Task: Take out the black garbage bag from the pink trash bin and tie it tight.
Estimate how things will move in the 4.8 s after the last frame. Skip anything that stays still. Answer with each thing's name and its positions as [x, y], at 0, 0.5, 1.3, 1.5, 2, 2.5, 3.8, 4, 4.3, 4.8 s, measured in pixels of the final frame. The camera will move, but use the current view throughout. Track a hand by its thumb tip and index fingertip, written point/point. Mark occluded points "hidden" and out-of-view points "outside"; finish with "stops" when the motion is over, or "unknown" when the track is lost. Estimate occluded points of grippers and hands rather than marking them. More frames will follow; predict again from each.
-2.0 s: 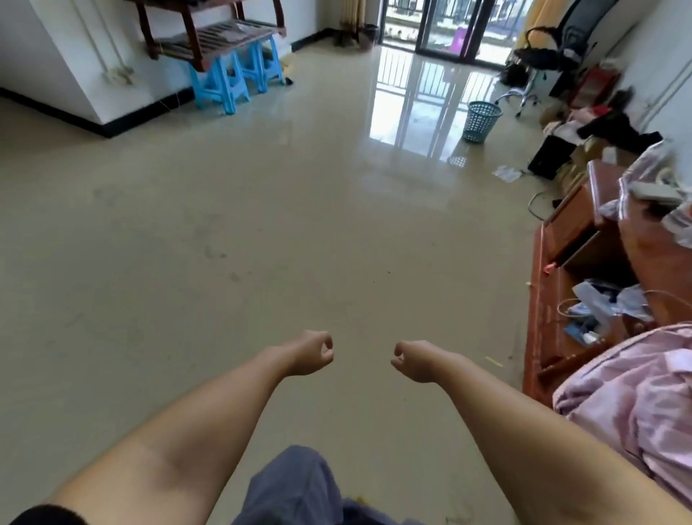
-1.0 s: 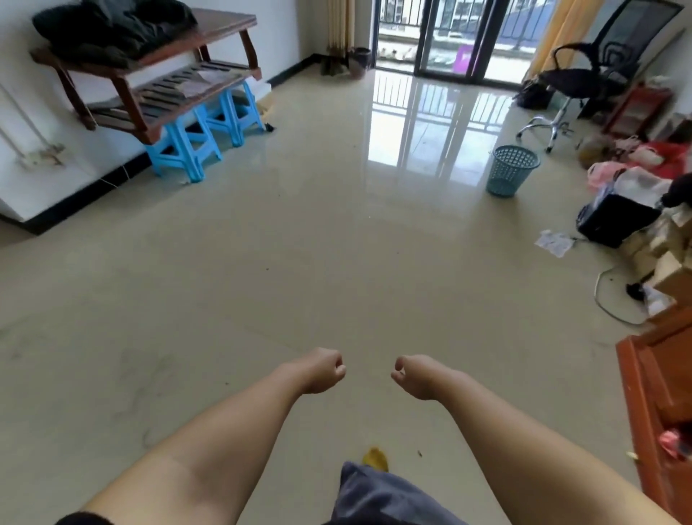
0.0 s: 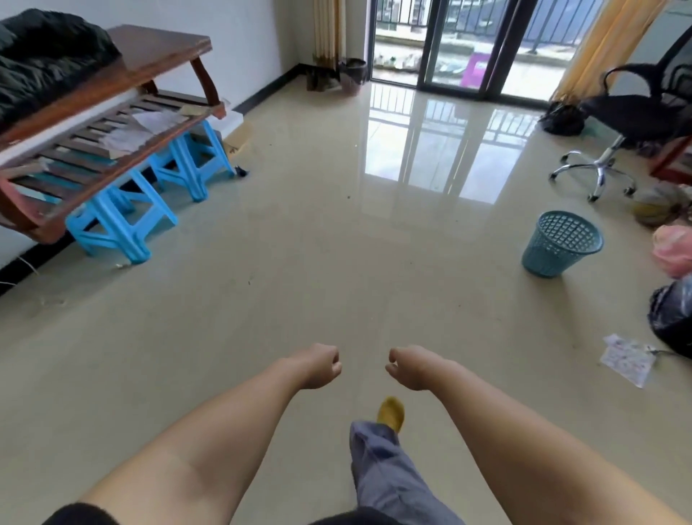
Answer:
left hand: [339, 362]/[332, 365] [368, 209]/[364, 218] [336, 111]/[333, 120] [335, 91]/[333, 99] [324, 60]/[323, 68] [322, 38]/[321, 44] [341, 17]/[340, 23] [343, 33]/[342, 38] [343, 61]/[343, 64] [341, 68]/[342, 69]
right hand: [388, 361]/[395, 356] [397, 212]/[400, 215] [362, 111]/[365, 118] [363, 92]/[366, 97] [348, 64]/[351, 69] [345, 44]/[348, 50] [358, 20]/[360, 26] [358, 34]/[360, 39] [352, 62]/[353, 66] [353, 72]/[352, 76]

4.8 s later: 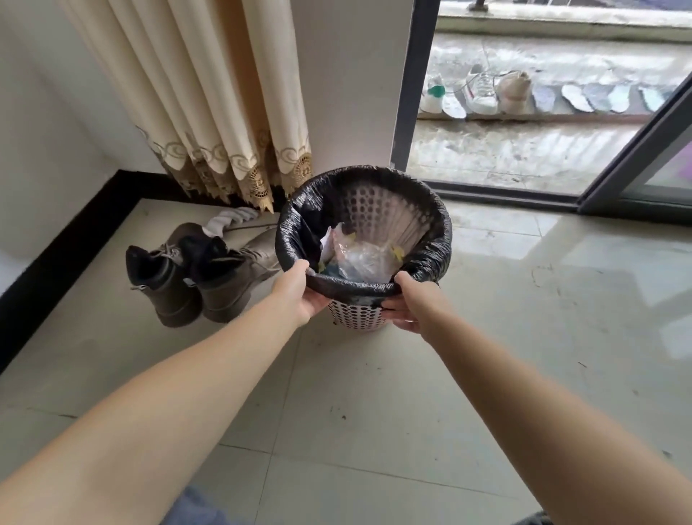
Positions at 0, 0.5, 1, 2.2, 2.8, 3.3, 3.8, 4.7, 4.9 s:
black garbage bag: [363, 236] [389, 253] [389, 252] [385, 250] [376, 270] [372, 307] [377, 313] [371, 313] [373, 271]
pink perforated trash bin: [362, 258] [362, 258] [362, 258] [362, 258] [362, 258] [362, 258] [362, 258] [378, 306] [375, 307]
left hand: [312, 264]/[320, 268] [311, 274]/[317, 280] [309, 284]/[315, 285] [377, 245]/[389, 244] [332, 247]/[335, 221] [360, 275]/[388, 268] [349, 258]/[368, 252] [304, 326]/[302, 320] [306, 321]/[312, 319]
right hand: [394, 280]/[386, 293] [464, 283]/[438, 304] [437, 301]/[440, 304] [370, 278]/[373, 237] [429, 281]/[402, 281] [393, 276]/[378, 266] [420, 291]/[398, 272] [399, 264]/[384, 262] [407, 206]/[395, 198]

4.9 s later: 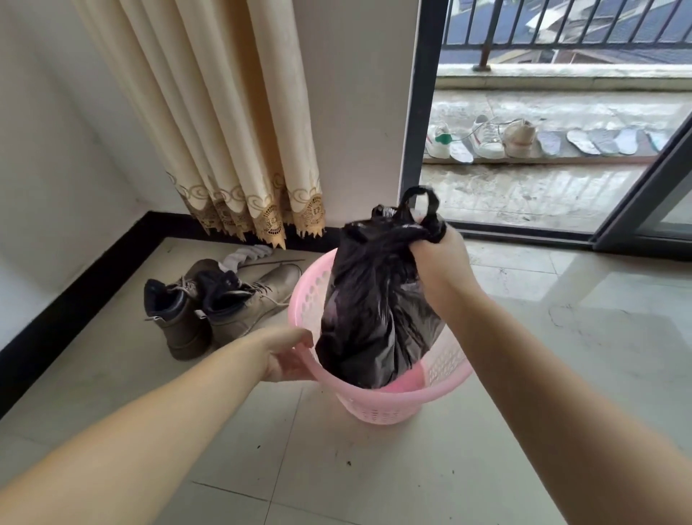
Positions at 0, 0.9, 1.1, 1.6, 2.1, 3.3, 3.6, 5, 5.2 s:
black garbage bag: [376, 303] [467, 363] [438, 379] [438, 374] [440, 370] [431, 378] [430, 374] [424, 387] [422, 392]
pink perforated trash bin: [381, 341] [330, 259] stops
left hand: [309, 353]/[315, 352] [335, 277]/[330, 288] [383, 300]/[383, 305] [386, 305]/[396, 316] [345, 288]/[390, 253] [421, 275]/[476, 246] [403, 263]/[404, 276] [387, 311]/[375, 326] [332, 330]/[325, 337]
right hand: [407, 237]/[393, 229] [481, 297]/[468, 293] [449, 328]/[442, 318] [447, 293]/[437, 300] [493, 251]/[487, 263] [400, 279]/[392, 297] [425, 266]/[415, 292] [465, 314]/[466, 331] [511, 364]/[495, 366]

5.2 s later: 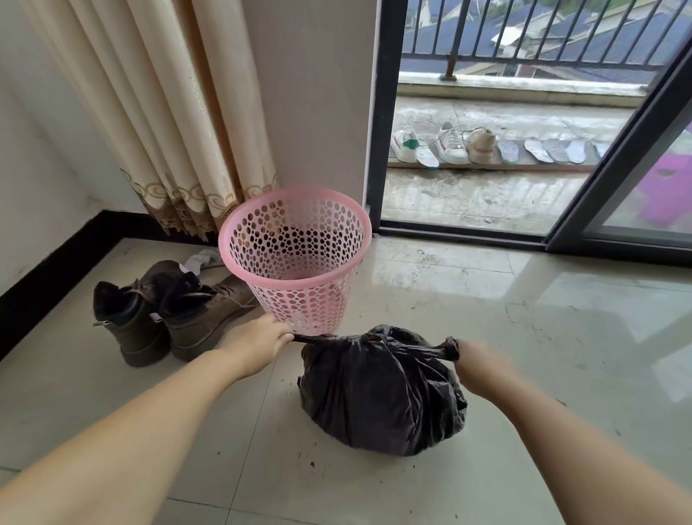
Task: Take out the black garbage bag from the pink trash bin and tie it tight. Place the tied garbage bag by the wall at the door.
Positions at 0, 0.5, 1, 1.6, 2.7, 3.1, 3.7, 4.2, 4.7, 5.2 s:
black garbage bag: [382, 390] [372, 380] [368, 382] [359, 385] [375, 402] [413, 294] hidden hidden hidden hidden
left hand: [293, 330]/[287, 338] [289, 317]/[283, 320] [369, 291]/[357, 295] [364, 294]/[376, 265] [368, 347]/[354, 352] [426, 214]/[406, 202] unknown
right hand: [466, 359]/[451, 362] [473, 331]/[469, 348] [361, 310]/[360, 305] [371, 291]/[370, 297] [388, 356]/[403, 368] [467, 239]/[514, 225] unknown

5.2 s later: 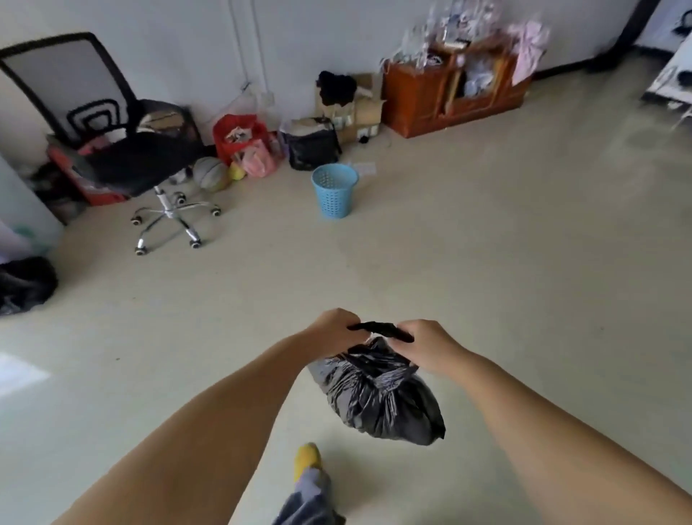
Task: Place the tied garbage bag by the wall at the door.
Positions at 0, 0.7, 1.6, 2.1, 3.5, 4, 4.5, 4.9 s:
black garbage bag: [381, 392] [443, 221] [529, 123] [545, 92] [599, 49] [619, 44] [629, 32] [636, 23]
left hand: [366, 332]/[353, 341] [464, 190]/[454, 189] [546, 101]/[538, 98] [560, 74]/[554, 71] [605, 41]/[601, 38] [626, 36]/[623, 34] [633, 27]/[630, 23] [636, 18]/[633, 16]
right hand: [390, 339]/[402, 350] [478, 202]/[484, 204] [557, 108]/[561, 106] [568, 79]/[573, 77] [611, 44]/[615, 41] [633, 38]/[636, 37] [639, 29]/[643, 26] [643, 18]/[644, 19]

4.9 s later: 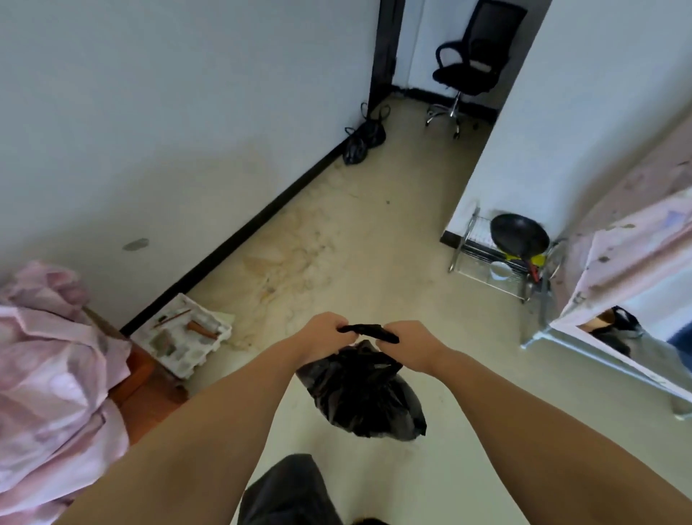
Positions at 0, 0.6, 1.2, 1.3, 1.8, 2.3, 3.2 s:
black garbage bag: [363, 392] [321, 194] [355, 118] [357, 109] [357, 79] [363, 71] [338, 135]
left hand: [355, 334]/[339, 342] [332, 166]/[324, 170] [352, 101]/[346, 102] [356, 94]/[349, 93] [363, 65]/[357, 69] [359, 64]/[358, 65] [328, 95]/[326, 99]
right hand: [381, 340]/[390, 350] [348, 169]/[351, 172] [363, 102]/[367, 103] [366, 95]/[370, 93] [371, 68]/[373, 67] [366, 58]/[366, 62] [338, 134]/[339, 140]

